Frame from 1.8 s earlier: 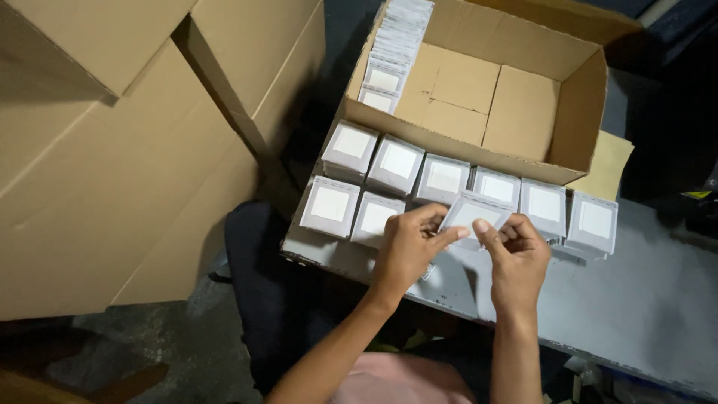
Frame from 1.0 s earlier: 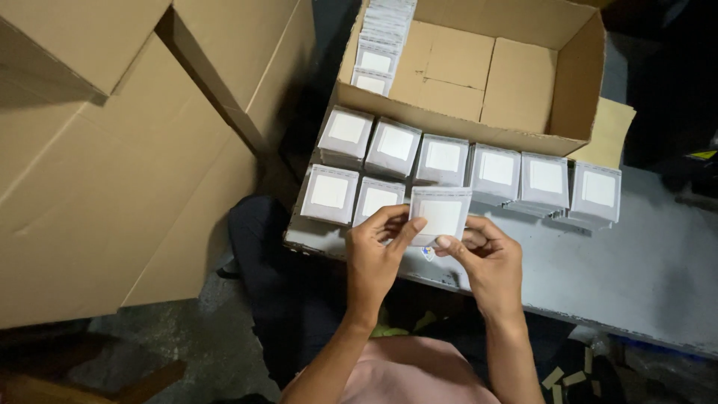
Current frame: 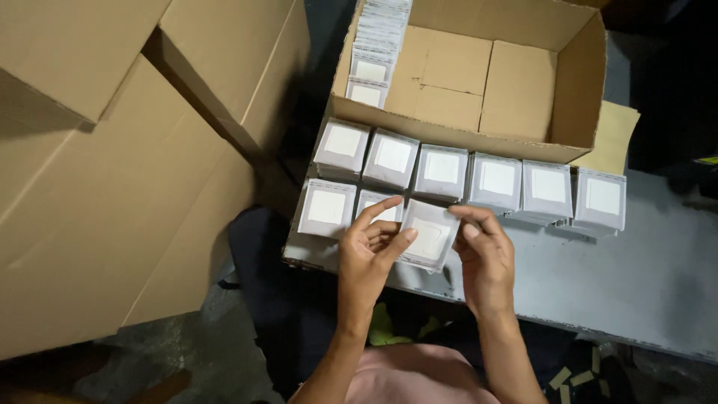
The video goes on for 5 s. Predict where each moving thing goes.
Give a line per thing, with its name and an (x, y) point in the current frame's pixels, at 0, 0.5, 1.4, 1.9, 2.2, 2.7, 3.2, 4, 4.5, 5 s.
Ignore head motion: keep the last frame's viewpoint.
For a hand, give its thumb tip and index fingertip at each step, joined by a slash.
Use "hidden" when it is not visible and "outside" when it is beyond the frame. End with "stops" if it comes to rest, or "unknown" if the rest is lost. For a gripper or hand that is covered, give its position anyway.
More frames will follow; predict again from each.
grey sachet with white square: (429, 235) (427, 243) (416, 221) (417, 221) (418, 224) (425, 237) (423, 232) (411, 222) (384, 218) (381, 218)
left hand: (416, 233)/(400, 201) (416, 219)/(414, 229) (418, 222)/(392, 192) (418, 228)/(405, 224) (408, 220)/(404, 231) (409, 222)/(404, 196) (414, 247)/(401, 210) (397, 229)/(373, 192) (329, 211)/(325, 194) (333, 214)/(333, 202)
right hand: (468, 226)/(453, 210) (444, 217)/(450, 193) (431, 229)/(439, 211) (433, 223)/(426, 225) (429, 227)/(432, 223) (426, 239)/(434, 233) (432, 230)/(440, 211) (424, 235)/(427, 220) (389, 231)/(391, 217) (384, 234)/(392, 208)

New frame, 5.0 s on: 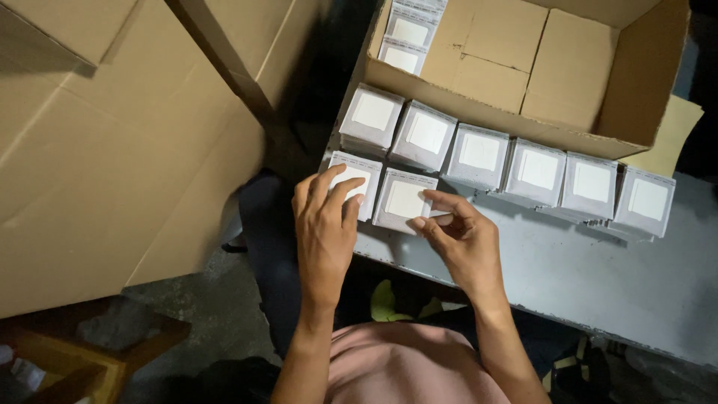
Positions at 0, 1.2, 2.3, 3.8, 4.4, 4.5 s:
grey sachet with white square: (401, 59) hidden (435, 41) (469, 156) (458, 131) (455, 131)
left hand: (361, 197)/(363, 183) (415, 88)/(423, 71) (418, 36)/outside (448, 130)/(454, 134) (460, 157)/(444, 140) (460, 162)/(443, 143)
right hand: (414, 224)/(426, 195) (463, 87)/(466, 81) (442, 44)/(464, 44) (509, 117)/(493, 123) (453, 164)/(469, 127) (461, 157)/(472, 127)

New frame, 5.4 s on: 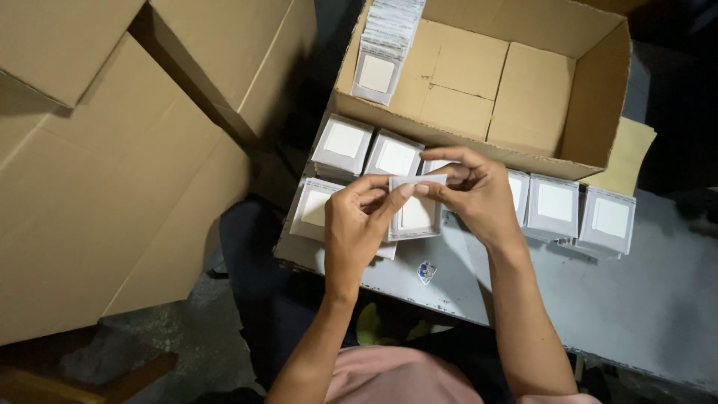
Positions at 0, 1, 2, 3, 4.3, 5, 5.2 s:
grey sachet with white square: (416, 208) (408, 197) (411, 175) (378, 226) (374, 228) stops
left hand: (415, 189)/(406, 185) (392, 175)/(392, 180) (407, 187)/(396, 183) (332, 205)/(328, 191) (344, 215)/(337, 196) (367, 160)/(357, 136) (376, 107)/(380, 92)
right hand: (419, 193)/(427, 156) (417, 193)/(422, 147) (407, 185)/(416, 172) (388, 235)/(389, 221) (377, 257)/(377, 218) (416, 178)/(406, 171) (428, 152)/(424, 144)

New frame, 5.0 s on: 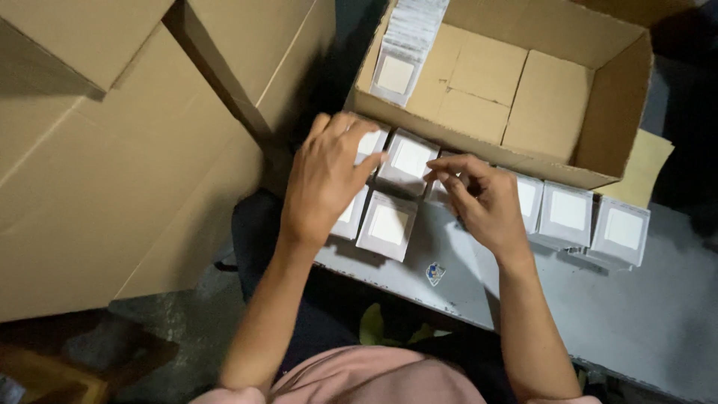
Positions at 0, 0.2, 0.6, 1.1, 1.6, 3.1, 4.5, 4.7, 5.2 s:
grey sachet with white square: (394, 75) (394, 75) (394, 75) (396, 76) (416, 60) (465, 154) (448, 184) (446, 199) (445, 199)
left hand: (384, 155)/(376, 131) (396, 103)/(400, 89) (379, 68)/(410, 59) (385, 69)/(403, 56) (403, 59)/(400, 28) (457, 173)/(442, 159) (441, 175)/(427, 150) (444, 176)/(434, 177) (432, 168)/(431, 183)
right hand: (431, 175)/(422, 168) (445, 150)/(442, 142) (453, 82)/(443, 83) (401, 76)/(419, 71) (437, 69)/(447, 62) (464, 170)/(474, 162) (493, 155)/(482, 139) (449, 180)/(464, 146) (465, 166)/(470, 137)

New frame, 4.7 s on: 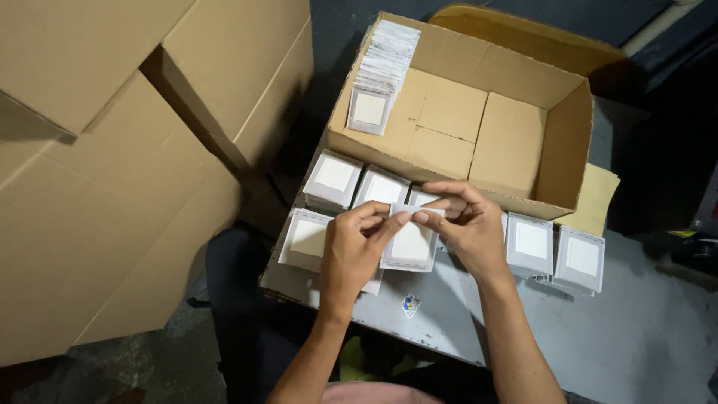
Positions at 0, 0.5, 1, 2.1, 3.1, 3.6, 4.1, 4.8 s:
grey sachet with white square: (411, 238) (409, 238) (411, 220) (399, 208) (374, 263) (359, 265) stops
left hand: (409, 215)/(401, 216) (397, 209)/(398, 221) (406, 224)/(397, 213) (395, 216)/(383, 207) (320, 248)/(316, 231) (320, 254)/(325, 238) (323, 248)/(318, 228) (334, 252)/(320, 227)
right hand: (416, 218)/(429, 185) (430, 205)/(434, 177) (419, 214)/(434, 175) (431, 207)/(419, 198) (388, 271)/(374, 249) (371, 281)/(360, 250) (380, 279)/(369, 241) (364, 315)/(351, 264)

